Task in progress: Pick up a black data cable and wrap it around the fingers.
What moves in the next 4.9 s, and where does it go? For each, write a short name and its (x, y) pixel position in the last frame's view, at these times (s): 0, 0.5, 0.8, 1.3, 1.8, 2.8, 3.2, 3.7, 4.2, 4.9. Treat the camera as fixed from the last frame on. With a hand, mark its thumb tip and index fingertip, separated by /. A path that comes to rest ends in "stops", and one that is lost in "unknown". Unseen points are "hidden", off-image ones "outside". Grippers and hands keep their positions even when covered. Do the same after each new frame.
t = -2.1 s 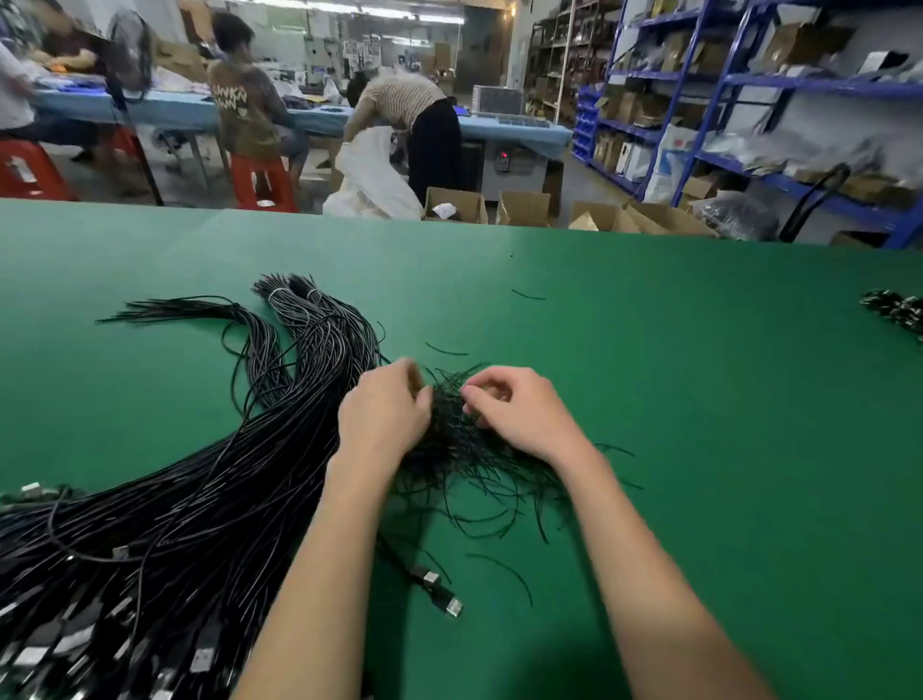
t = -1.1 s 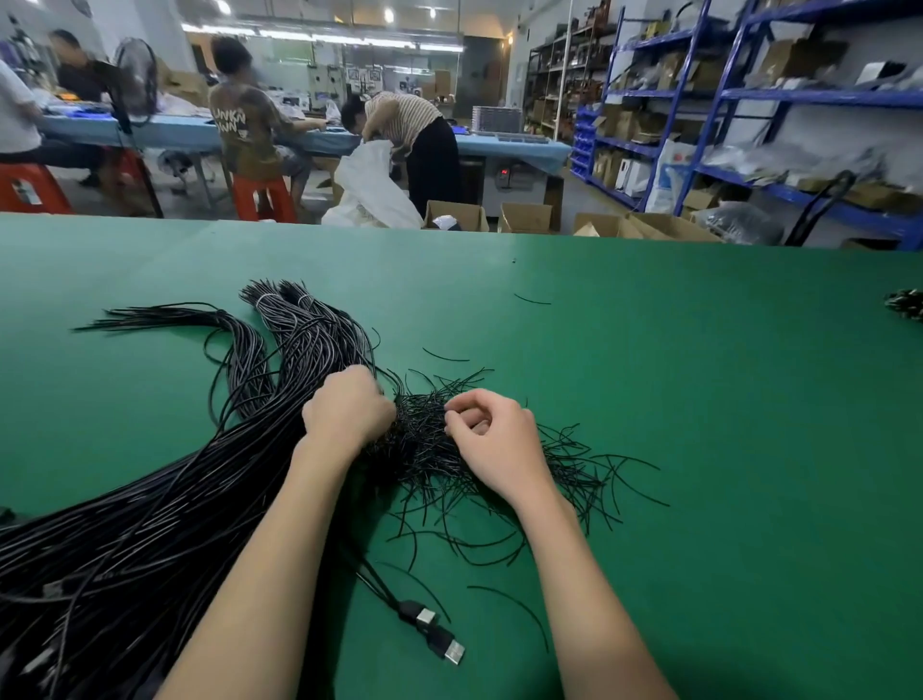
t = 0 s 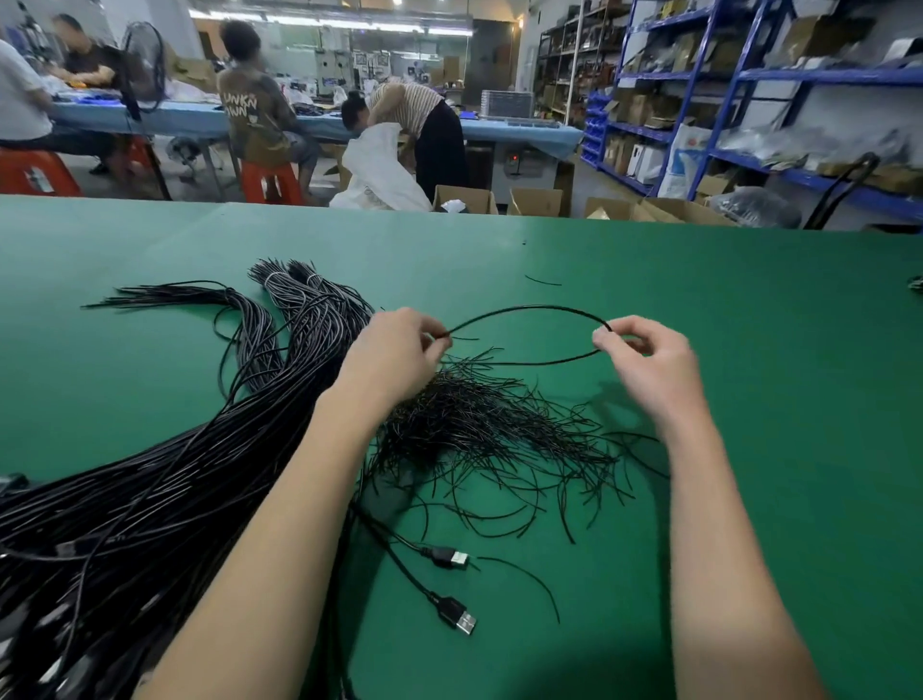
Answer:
black USB data cable: (537, 307) (493, 313) (468, 326) (440, 363) (455, 397) (440, 348) (467, 378) (426, 348) (451, 363) (498, 364)
left hand: (446, 337)/(451, 336) (460, 300)/(418, 299) (423, 286)/(469, 325) (416, 269)/(485, 260) (486, 317)/(536, 394) (442, 282)/(504, 288) (502, 328)/(546, 379) (415, 295)/(467, 297) (474, 308)/(519, 290) (526, 343)/(564, 373)
right hand: (597, 333)/(596, 339) (538, 341)/(526, 376) (503, 376)/(492, 402) (478, 405)/(487, 437) (471, 335)/(490, 339) (453, 360)/(470, 407) (494, 346)/(513, 344) (452, 335)/(462, 368) (481, 399)/(503, 415) (479, 336)/(498, 347)

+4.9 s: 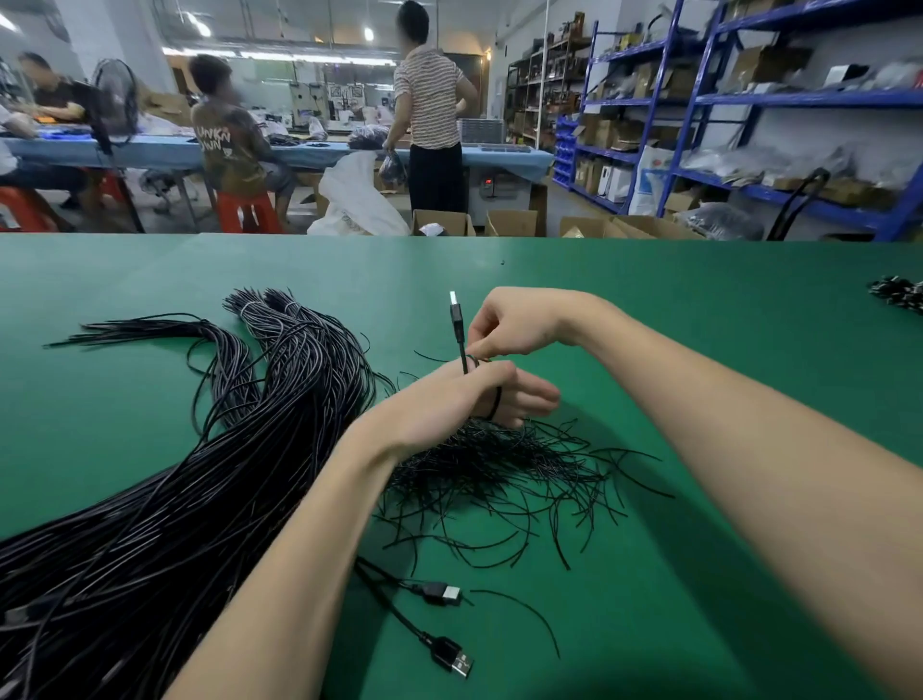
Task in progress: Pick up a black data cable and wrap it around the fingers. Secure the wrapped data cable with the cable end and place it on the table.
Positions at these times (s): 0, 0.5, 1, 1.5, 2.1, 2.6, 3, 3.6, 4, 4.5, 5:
black USB data cable: (483, 387) (443, 379) (436, 366) (475, 386) (509, 391) (500, 392) (511, 382) (500, 385) (497, 380) (462, 376) (484, 386)
left hand: (510, 364)/(550, 392) (442, 321)/(488, 344) (476, 359)/(495, 384) (510, 401)/(508, 421) (504, 367)/(503, 398) (504, 365)/(516, 373) (512, 379)/(537, 385) (504, 392)/(505, 419) (493, 390)/(501, 412) (447, 367)/(487, 387) (481, 381)/(475, 387)
right hand: (463, 358)/(483, 369) (485, 338)/(463, 340) (467, 409)/(476, 407) (462, 358)/(463, 376) (507, 346)/(503, 370) (502, 356)/(501, 360) (490, 348)/(494, 377) (496, 360)/(494, 385) (509, 346)/(499, 370) (511, 427)/(508, 428) (498, 377)/(497, 378)

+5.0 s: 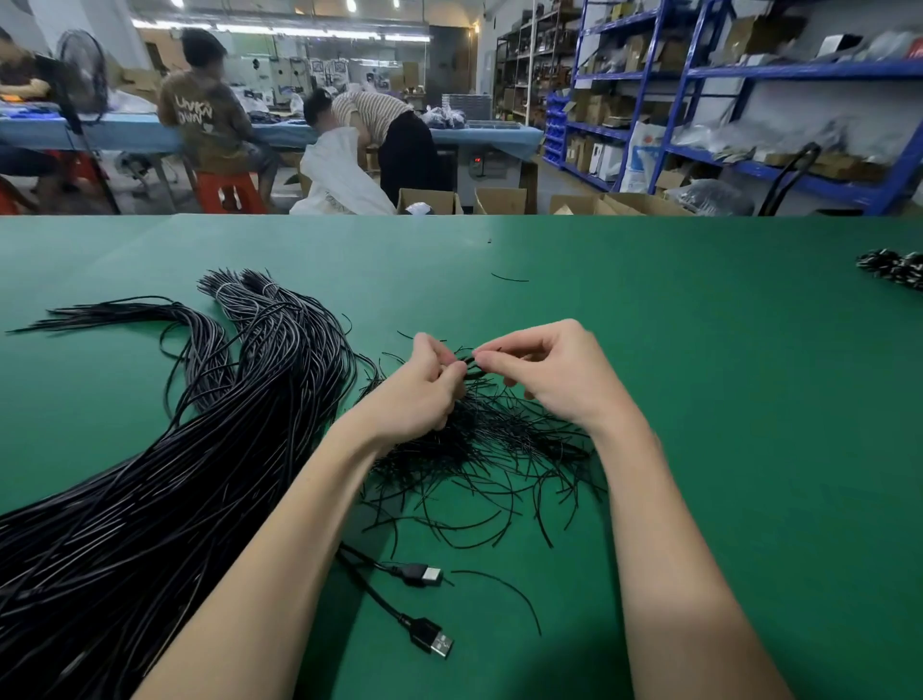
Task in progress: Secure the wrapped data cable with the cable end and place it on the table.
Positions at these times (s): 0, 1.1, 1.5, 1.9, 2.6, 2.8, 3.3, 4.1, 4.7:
black USB data cable: (464, 365) (503, 384) (505, 373) (463, 338) (470, 339) (474, 337) (470, 332) (461, 323) (468, 349)
black twist tie: (470, 359) (485, 369) (499, 379) (471, 350) (468, 356) (468, 352) (456, 355) (450, 341) (471, 349)
left hand: (463, 360)/(456, 366) (485, 387)/(474, 383) (491, 377)/(481, 374) (460, 338)/(462, 338) (459, 324)/(460, 343) (463, 322)/(455, 346) (456, 315)/(452, 343) (446, 309)/(447, 333) (466, 346)/(460, 352)
right hand: (479, 355)/(477, 356) (484, 356)/(485, 356) (500, 380)/(490, 375) (474, 354)/(472, 355) (474, 363)/(474, 363) (472, 364)/(470, 362) (452, 360)/(452, 351) (452, 339)/(455, 341) (476, 349)/(475, 354)

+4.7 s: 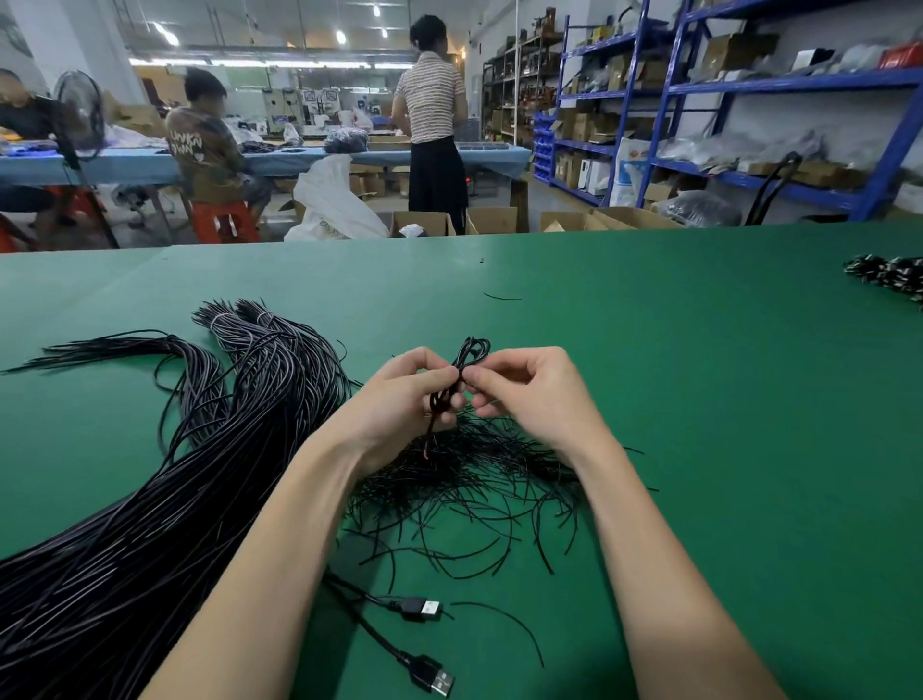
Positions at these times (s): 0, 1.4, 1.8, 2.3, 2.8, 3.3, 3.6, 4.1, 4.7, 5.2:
black USB data cable: (459, 374) (457, 381) (468, 381) (475, 384) (446, 358) (447, 359) (446, 363) (433, 358) (433, 358) (433, 373)
black twist tie: (461, 374) (457, 391) (468, 397) (476, 396) (450, 361) (451, 363) (449, 372) (438, 364) (436, 359) (441, 378)
left hand: (457, 372)/(450, 378) (451, 402)/(459, 381) (457, 401)/(469, 377) (460, 400)/(475, 379) (440, 369)/(457, 351) (443, 366)/(457, 357) (440, 374)/(445, 354) (432, 360)/(439, 354) (430, 361)/(441, 354) (443, 393)/(462, 366)
right hand: (467, 373)/(466, 379) (459, 391)/(463, 393) (469, 396)/(470, 403) (476, 415)/(477, 414) (459, 365)/(461, 364) (460, 366)/(459, 367) (453, 386)/(452, 385) (443, 366)/(447, 370) (444, 358)/(445, 360) (443, 376)/(444, 382)

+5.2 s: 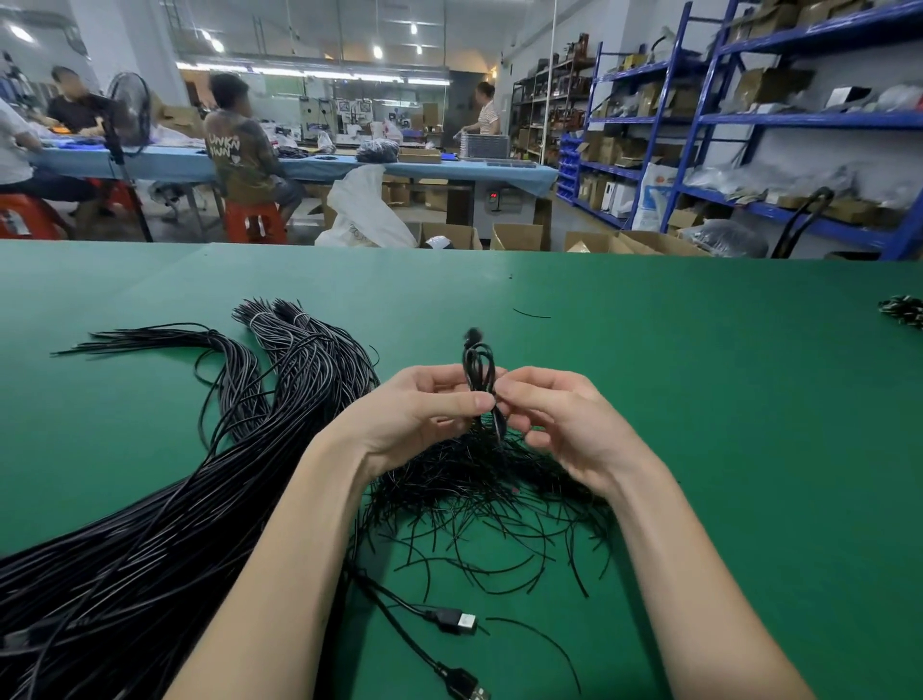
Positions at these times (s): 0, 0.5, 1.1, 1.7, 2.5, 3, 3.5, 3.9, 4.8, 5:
black USB data cable: (483, 385) (480, 387) (474, 390) (471, 389) (473, 383) (467, 382) (480, 389) (481, 387) (479, 387) (500, 403)
black twist tie: (490, 391) (488, 383) (479, 389) (477, 388) (474, 379) (472, 375) (479, 388) (483, 388) (483, 396) hidden
left hand: (494, 406)/(510, 381) (488, 395)/(484, 367) (472, 393)/(478, 391) (477, 391)/(485, 395) (472, 383)/(483, 381) (468, 377)/(483, 372) (476, 389)/(489, 384) (477, 392)/(477, 382) (480, 399)/(474, 376) (504, 415)/(499, 392)
right hand: (491, 390)/(494, 396) (494, 383)/(485, 372) (486, 396)/(478, 378) (486, 388)/(481, 394) (484, 380)/(485, 384) (488, 390)/(479, 384) (484, 392)/(487, 389) (480, 397)/(475, 402) (485, 391)/(484, 389) (502, 378)/(501, 369)

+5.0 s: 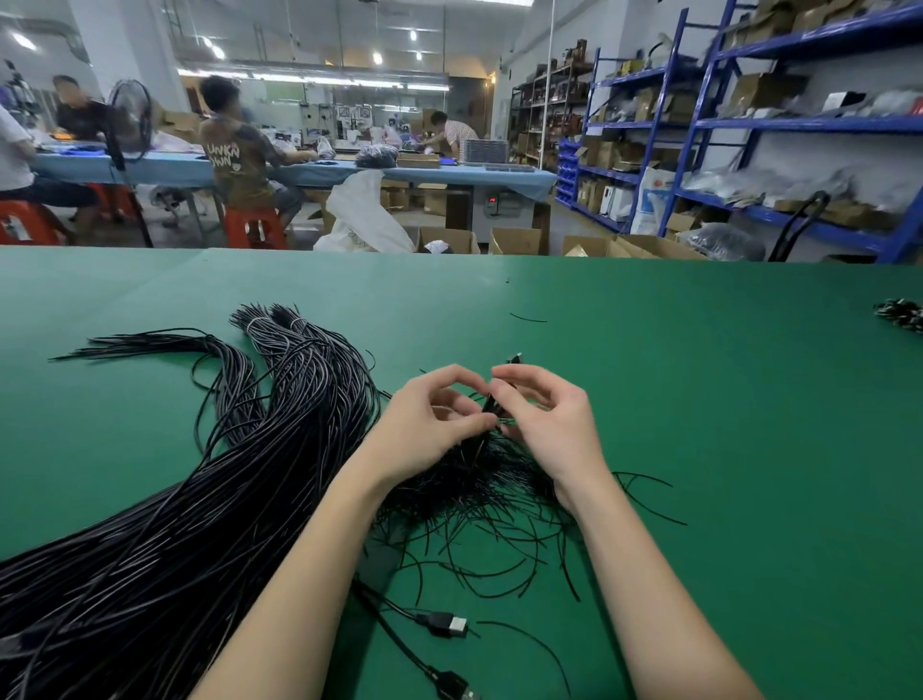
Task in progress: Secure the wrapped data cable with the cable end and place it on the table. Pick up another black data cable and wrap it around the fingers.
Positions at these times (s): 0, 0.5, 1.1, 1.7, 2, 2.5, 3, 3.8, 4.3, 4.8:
black USB data cable: (489, 407) (487, 388) (526, 350) (529, 356) (526, 363) (526, 363) (526, 363) (526, 363) (526, 363) hidden
black USB data cable: hidden hidden hidden hidden hidden hidden (396, 414) (392, 405) (396, 435) (476, 372)
left hand: (496, 419)/(491, 396) (484, 404)/(484, 383) (467, 406)/(462, 390) (470, 412)/(466, 396) (455, 396)/(442, 386) (387, 403)/(388, 400) (379, 432)/(358, 414) (382, 409)/(368, 410) (453, 366)/(447, 373) (433, 406)/(426, 440)
right hand: (494, 382)/(494, 374) (479, 400)/(488, 384) (528, 354)/(531, 343) (524, 378)/(531, 356) (435, 364)/(443, 355) (433, 430)/(421, 433) (443, 421)/(432, 423) (430, 424)/(421, 426) (409, 413)/(401, 424) (511, 355)/(499, 353)

